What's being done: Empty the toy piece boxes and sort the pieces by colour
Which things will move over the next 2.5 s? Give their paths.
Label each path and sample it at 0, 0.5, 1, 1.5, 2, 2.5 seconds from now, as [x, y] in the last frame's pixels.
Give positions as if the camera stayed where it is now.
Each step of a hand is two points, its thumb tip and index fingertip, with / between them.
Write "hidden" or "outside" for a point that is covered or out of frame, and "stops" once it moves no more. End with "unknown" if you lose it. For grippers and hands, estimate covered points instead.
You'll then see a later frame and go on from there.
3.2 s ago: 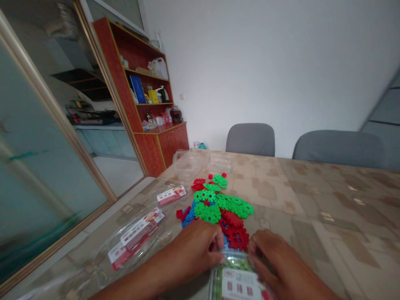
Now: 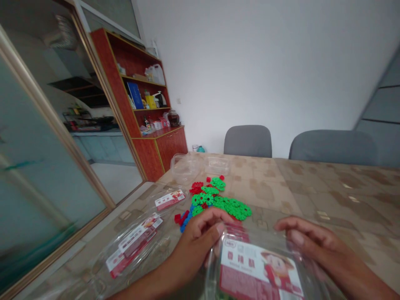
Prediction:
clear plastic lid with red and white label: [261, 268] [155, 204] [139, 228] [137, 220] hidden hidden
clear plastic box for lime green pieces: [260, 283] [260, 281] [258, 278] [226, 225] [206, 188] [204, 188]
bunch of lime green toy pieces: hidden [255, 283] [253, 281] [223, 225] [204, 191] [203, 207]
left hand: [229, 225]/[232, 229] [138, 194]/[139, 191] [144, 219]/[147, 216] [197, 212]/[206, 195] [187, 192]/[190, 170] [191, 195]/[199, 177]
right hand: [286, 232]/[273, 234] [274, 235]/[270, 238] [273, 260]/[287, 283] [246, 205]/[243, 214] [232, 196]/[227, 190] [230, 199]/[225, 196]

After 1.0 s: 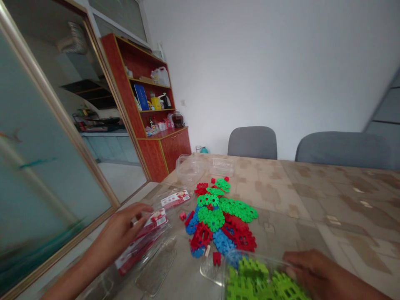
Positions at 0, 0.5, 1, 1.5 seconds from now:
clear plastic box for lime green pieces: [266, 282] [234, 227] [212, 188] [210, 188]
bunch of lime green toy pieces: [261, 284] [231, 226] [210, 192] [210, 207]
left hand: [152, 218]/[154, 215] [205, 212]/[213, 196] [194, 192]/[196, 171] [197, 195]/[205, 178]
right hand: [281, 264]/[297, 288] [254, 207]/[250, 216] [239, 198]/[233, 192] [236, 201]/[230, 197]

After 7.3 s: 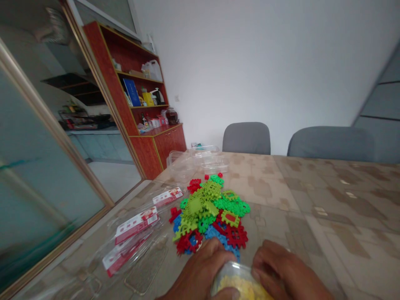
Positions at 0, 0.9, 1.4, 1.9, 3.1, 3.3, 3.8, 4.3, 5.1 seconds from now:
clear lidded box of yellow pieces: [241, 286] [242, 284] [241, 282] [237, 281] [252, 291] [255, 290] [259, 290] [268, 290] [283, 295]
left hand: outside/[238, 272] [236, 275]/[238, 263] [240, 271]/[237, 265] [240, 266]/[236, 265] [236, 272]/[239, 258] [234, 283]/[235, 261] [235, 260]/[241, 264] [247, 268]/[247, 254] outside/[298, 287]
right hand: [258, 272]/[258, 280] [251, 262]/[256, 274] [258, 270]/[258, 274] [258, 272]/[259, 272] [284, 290]/[296, 296] [283, 288]/[299, 296] [292, 276]/[299, 286] [291, 269]/[300, 282] [310, 285]/[315, 290]

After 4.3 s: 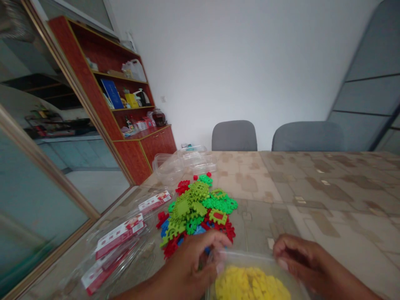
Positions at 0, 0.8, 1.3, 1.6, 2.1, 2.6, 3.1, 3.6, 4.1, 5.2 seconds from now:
clear lidded box of yellow pieces: [251, 282] [266, 284] [257, 283] [254, 283] [253, 283] [257, 282] [260, 281] [264, 280] [263, 280] [248, 282]
left hand: [230, 264]/[232, 250] outside/[278, 274] outside/[257, 254] [235, 285]/[250, 245] [230, 268]/[233, 263] [246, 275]/[241, 262] [262, 282]/[239, 255] [256, 277]/[239, 250] [236, 265]/[232, 250] [234, 280]/[219, 257]
right hand: [273, 258]/[281, 269] [287, 271]/[294, 274] unknown

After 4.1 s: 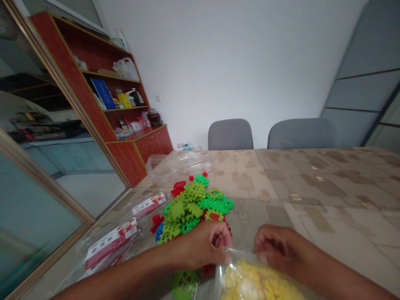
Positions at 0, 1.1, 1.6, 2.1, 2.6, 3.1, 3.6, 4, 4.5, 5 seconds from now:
clear lidded box of yellow pieces: [259, 282] [244, 285] [246, 285] [253, 284] [256, 282] [255, 280] [253, 284] [250, 281] [257, 281] [259, 280]
left hand: [232, 268]/[228, 252] [230, 284]/[214, 260] [238, 284]/[219, 256] [230, 293]/[220, 263] [235, 286]/[222, 257] [228, 265]/[220, 255] [229, 270]/[221, 252] [230, 273]/[219, 253] [229, 299]/[218, 270] [232, 285]/[215, 260]
right hand: [256, 259]/[266, 262] [239, 266]/[236, 259] [229, 265]/[232, 261] [239, 271]/[236, 266] [238, 270]/[234, 260] [266, 270]/[266, 258] [239, 267]/[244, 255] [238, 266]/[242, 255] [235, 267]/[239, 255] [222, 257]/[227, 250]

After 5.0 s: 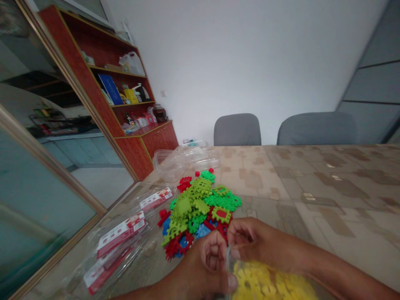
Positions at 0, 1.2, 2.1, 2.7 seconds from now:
clear lidded box of yellow pieces: [272, 283] [272, 277] [273, 287] [277, 290]
left hand: [243, 287]/[223, 259] [243, 276]/[235, 252] [247, 263]/[234, 256] [245, 265]/[236, 254]
right hand: [231, 256]/[236, 249] [232, 252]/[237, 254] [235, 256]/[245, 251] [301, 271]/[303, 281]

